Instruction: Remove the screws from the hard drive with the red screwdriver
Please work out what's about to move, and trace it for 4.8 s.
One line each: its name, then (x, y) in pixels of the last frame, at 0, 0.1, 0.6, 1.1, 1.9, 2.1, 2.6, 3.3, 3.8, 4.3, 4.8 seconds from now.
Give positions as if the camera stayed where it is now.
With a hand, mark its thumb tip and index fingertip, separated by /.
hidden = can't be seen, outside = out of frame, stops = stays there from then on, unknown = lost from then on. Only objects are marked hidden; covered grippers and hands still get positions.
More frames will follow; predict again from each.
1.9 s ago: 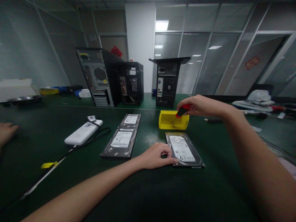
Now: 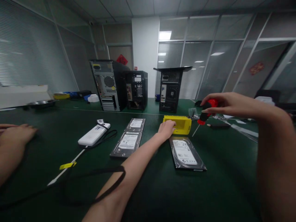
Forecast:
red and black screwdriver: (204, 117) (204, 116) (205, 117) (202, 118) (199, 121) (198, 121) (197, 123) (195, 122) (188, 121) (185, 122) (185, 122)
left hand: (175, 128)/(176, 125) (175, 128)/(177, 125) (177, 131)/(178, 130) (174, 136)/(175, 134) (170, 147)/(172, 144) (171, 147)/(174, 144) (170, 147)/(174, 144) (170, 148)/(176, 142) (168, 149)/(171, 134) (171, 149)/(170, 146) (171, 149)/(171, 146)
right hand: (205, 110)/(203, 106) (205, 110)/(204, 106) (206, 112)/(202, 107) (204, 116)/(198, 110) (204, 118)/(193, 112) (203, 120)/(193, 112) (200, 123)/(191, 115) (201, 119)/(192, 111) (196, 117)/(185, 109) (193, 119)/(182, 111) (192, 119)/(182, 111)

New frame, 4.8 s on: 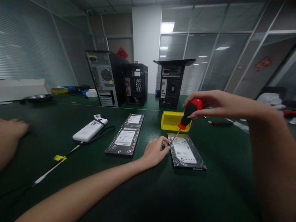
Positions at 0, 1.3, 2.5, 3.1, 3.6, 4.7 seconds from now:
red and black screwdriver: (185, 120) (177, 116) stops
right hand: (194, 116)/(182, 107) (173, 109)/(173, 106) (179, 111)/(174, 104) (177, 107)/(169, 102) (177, 98)/(168, 98) (172, 101)/(172, 104)

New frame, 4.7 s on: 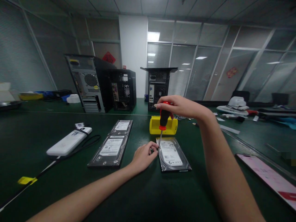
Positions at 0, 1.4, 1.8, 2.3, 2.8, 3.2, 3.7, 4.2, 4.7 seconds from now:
right hand: (156, 107)/(157, 111) (163, 100)/(163, 108) (156, 104)/(162, 107) (155, 104)/(159, 108) (156, 104)/(155, 107) (158, 104)/(155, 108) (156, 105)/(155, 108) (155, 108)/(156, 110) (155, 104)/(161, 113)

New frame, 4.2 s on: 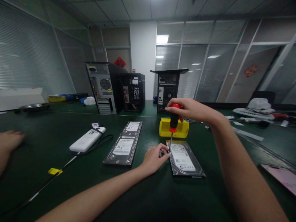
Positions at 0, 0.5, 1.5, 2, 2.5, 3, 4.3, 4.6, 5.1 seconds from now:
right hand: (167, 111)/(167, 112) (167, 107)/(173, 116) (173, 108)/(168, 104) (174, 106)/(170, 110) (171, 107)/(175, 114) (172, 109)/(174, 112) (169, 108)/(170, 110) (174, 106)/(171, 110) (172, 108)/(170, 111)

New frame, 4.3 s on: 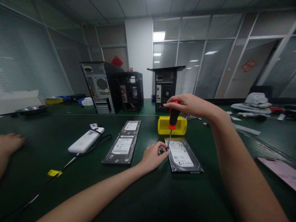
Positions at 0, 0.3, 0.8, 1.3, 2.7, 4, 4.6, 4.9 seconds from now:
right hand: (165, 106)/(167, 108) (170, 103)/(168, 107) (168, 106)/(167, 109) (164, 107)/(162, 102) (163, 111)/(159, 105) (167, 107)/(163, 107) (166, 109)/(170, 111) (166, 109)/(171, 111)

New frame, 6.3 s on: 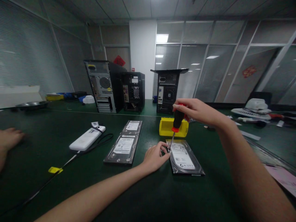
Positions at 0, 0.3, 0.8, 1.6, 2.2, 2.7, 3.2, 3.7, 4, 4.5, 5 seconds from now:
red and black screwdriver: (177, 124) (177, 124) (177, 123) (186, 112) (180, 118) (179, 119) (182, 117) (182, 118) (182, 118) (213, 102) (206, 145)
right hand: (173, 108)/(175, 113) (174, 105)/(176, 113) (174, 107)/(175, 112) (184, 107)/(186, 103) (178, 116)/(178, 113) (178, 115)/(178, 112) (180, 114)/(180, 110) (180, 114)/(181, 110) (180, 114)/(181, 111) (215, 81)/(215, 75) (194, 132)/(196, 134)

